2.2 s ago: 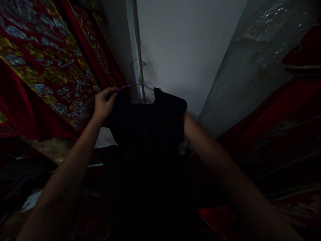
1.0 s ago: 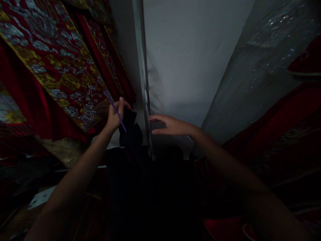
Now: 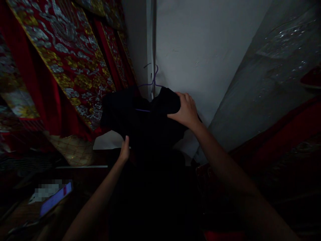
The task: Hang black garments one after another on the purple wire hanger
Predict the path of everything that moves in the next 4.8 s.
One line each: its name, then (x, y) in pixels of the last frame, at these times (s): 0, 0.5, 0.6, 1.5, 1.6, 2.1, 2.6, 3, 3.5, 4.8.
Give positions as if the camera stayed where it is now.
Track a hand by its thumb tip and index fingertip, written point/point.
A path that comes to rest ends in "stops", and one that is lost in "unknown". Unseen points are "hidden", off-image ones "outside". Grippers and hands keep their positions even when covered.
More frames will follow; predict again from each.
purple wire hanger: (152, 96) (155, 107) stops
black short-sleeved dress: (151, 157) (152, 163) (150, 164) (153, 166) (152, 166) (153, 166) (153, 166) (152, 165) (146, 169) (156, 174)
right hand: (169, 114)/(175, 94) (158, 136)/(159, 143) (150, 139)/(154, 147) (153, 146)/(154, 153) (152, 146)/(154, 151) (154, 136)/(154, 141) (157, 102)/(156, 107) (156, 106)/(155, 113) (149, 136)/(149, 142) (168, 130)/(165, 127)

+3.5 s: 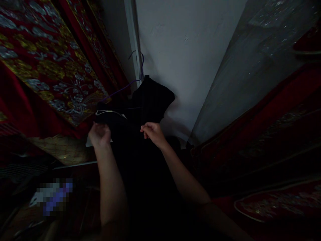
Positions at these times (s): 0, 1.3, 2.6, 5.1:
purple wire hanger: (140, 94) (140, 94) (153, 93) (143, 91)
black short-sleeved dress: (142, 157) (152, 161) (150, 161) (151, 149)
left hand: (103, 118)/(104, 125) (134, 145)/(135, 144) (126, 101)/(127, 91) (121, 89)/(121, 90)
right hand: (142, 126)/(142, 131) (160, 117)/(157, 114) (163, 110)/(162, 111) unknown

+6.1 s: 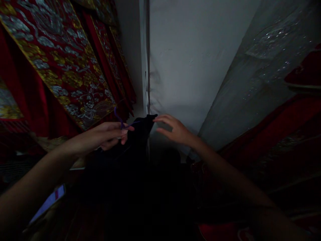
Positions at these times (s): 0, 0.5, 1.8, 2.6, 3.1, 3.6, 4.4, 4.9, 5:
purple wire hanger: (123, 136) (134, 102) (148, 107) stops
black short-sleeved dress: (128, 174) (142, 156) (150, 162) (151, 165) (150, 164) (150, 163) (147, 163) (145, 167) (144, 168)
left hand: (129, 131)/(131, 131) (117, 101)/(118, 94) (145, 147)/(141, 141) (148, 154)/(144, 148) (148, 151)/(147, 149) (147, 111)/(149, 105) (140, 97)/(141, 101) unknown
right hand: (156, 133)/(151, 127) (170, 97)/(168, 98) (180, 130)/(181, 130) (150, 148)/(152, 154) (152, 109)/(153, 113) (149, 103)/(149, 111) (147, 116)/(146, 123) (138, 141)/(139, 148) (142, 139)/(143, 146)

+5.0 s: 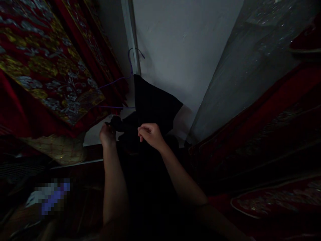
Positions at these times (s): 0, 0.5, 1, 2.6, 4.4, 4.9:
purple wire hanger: (134, 92) (134, 92) (134, 92) (144, 89) (133, 91) (135, 91)
black short-sleeved dress: (143, 157) (151, 171) (152, 169) (146, 156) (148, 155) (148, 152)
left hand: (108, 121)/(110, 127) (152, 123)/(153, 126) (145, 125)/(148, 134) (121, 97)/(125, 91) (117, 81)/(119, 85) (121, 81)/(123, 88)
right hand: (138, 130)/(139, 136) (152, 117)/(148, 127) (150, 122)/(149, 118) (179, 91)/(183, 75) unknown

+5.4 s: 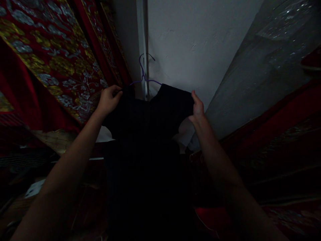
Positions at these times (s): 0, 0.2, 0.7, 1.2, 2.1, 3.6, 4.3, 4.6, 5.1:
purple wire hanger: (146, 92) (136, 89) (128, 131) (162, 94) (149, 95) stops
black short-sleeved dress: (146, 151) (148, 145) (138, 169) (152, 155) (143, 155) (148, 158) stops
left hand: (122, 94)/(122, 94) (119, 86)/(120, 91) (139, 97)/(151, 104) (115, 105)/(127, 107) (131, 139)/(131, 138) (147, 145)/(148, 146) (154, 145)/(152, 147) (151, 125)/(148, 118) (137, 79)/(142, 82)
right hand: (187, 88)/(174, 90) (191, 72)/(168, 83) (147, 128)/(147, 100) (173, 111)/(183, 86) (142, 140)/(143, 137) (149, 142)/(150, 144) (152, 95)/(152, 99) (150, 95)/(150, 101) (151, 108)/(152, 112)

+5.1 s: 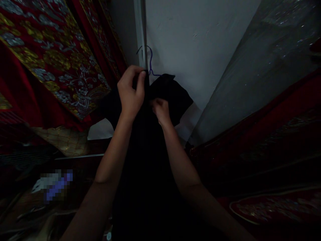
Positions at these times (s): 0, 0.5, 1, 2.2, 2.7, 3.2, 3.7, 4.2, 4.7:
purple wire hanger: (149, 88) (149, 88) (149, 88) (149, 88) (157, 90) (158, 90) (156, 91) (151, 87) (146, 83)
black short-sleeved dress: (148, 151) (144, 157) (150, 165) (145, 160) (149, 160) (150, 160) (150, 157) (151, 149) (154, 142)
left hand: (135, 72)/(140, 76) (113, 117)/(116, 117) (149, 115)/(151, 115) (122, 139)/(122, 136) (121, 118)/(117, 119) (119, 102)/(121, 101) (127, 99)/(135, 85) (128, 89)/(133, 89) (127, 82)/(128, 75)
right hand: (151, 103)/(151, 107) (138, 135)/(141, 138) (143, 127)/(144, 126) (151, 101)/(148, 102) (166, 105)/(171, 112) (164, 106)/(171, 113) (161, 108)/(167, 115) (179, 107)/(192, 81) unknown

